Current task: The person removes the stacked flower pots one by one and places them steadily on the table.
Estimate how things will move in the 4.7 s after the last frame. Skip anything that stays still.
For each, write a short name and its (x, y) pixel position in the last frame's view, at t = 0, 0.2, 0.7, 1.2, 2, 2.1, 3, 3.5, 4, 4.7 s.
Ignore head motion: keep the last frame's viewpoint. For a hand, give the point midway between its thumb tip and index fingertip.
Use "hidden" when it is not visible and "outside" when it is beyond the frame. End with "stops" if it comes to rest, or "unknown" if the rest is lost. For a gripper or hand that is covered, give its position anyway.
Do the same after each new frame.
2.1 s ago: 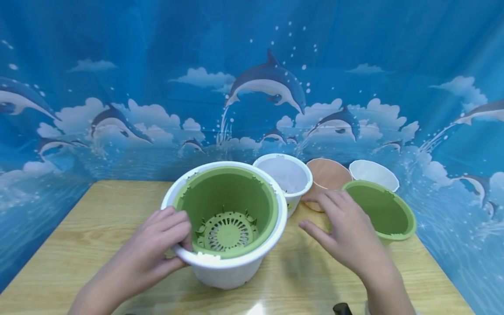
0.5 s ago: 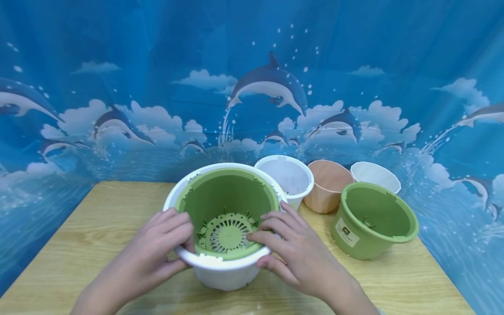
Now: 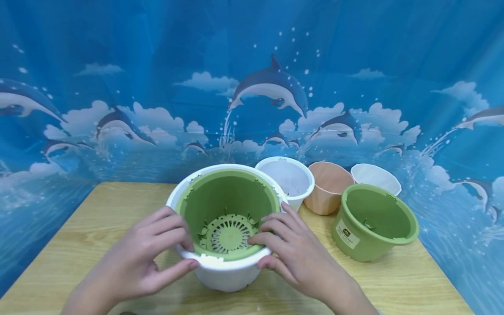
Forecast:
green plastic flower pot: (229, 220) (229, 220) (229, 220) (229, 220) (229, 219) (230, 220) (229, 217) (229, 216) (229, 211) (234, 211)
left hand: (194, 261) (192, 262) (192, 262) (192, 262) (192, 263) (192, 262) (192, 261) (194, 260) (193, 258) (195, 249)

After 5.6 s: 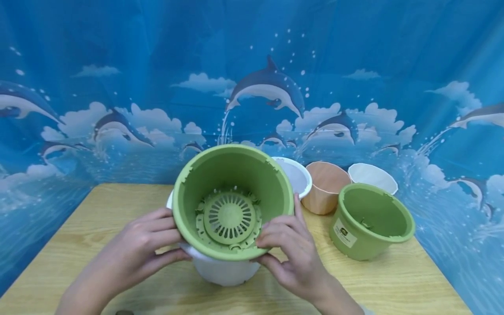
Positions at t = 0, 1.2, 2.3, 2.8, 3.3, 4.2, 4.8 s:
green plastic flower pot: (233, 206) (241, 202) (260, 192) (280, 181) (313, 170) (326, 193) (327, 217)
large white plastic flower pot: (226, 228) (227, 230) (227, 230) (227, 228) (221, 224) (207, 218) (207, 219)
left hand: (194, 252) (196, 259) (197, 259) (198, 260) (199, 262) (196, 258) (196, 257)
right hand: (256, 251) (275, 240) (298, 238) (338, 230) (378, 226) (376, 210) (363, 203)

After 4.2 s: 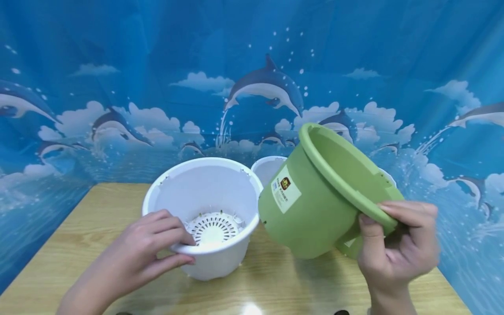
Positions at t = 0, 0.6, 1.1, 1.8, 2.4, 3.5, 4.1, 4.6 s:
green plastic flower pot: (324, 192) (325, 217) (324, 222) (319, 234) (315, 242) (316, 234) (316, 234) hidden
right hand: (374, 209) (361, 202) (335, 205) (321, 213) (310, 248) (305, 273) (304, 272) unknown

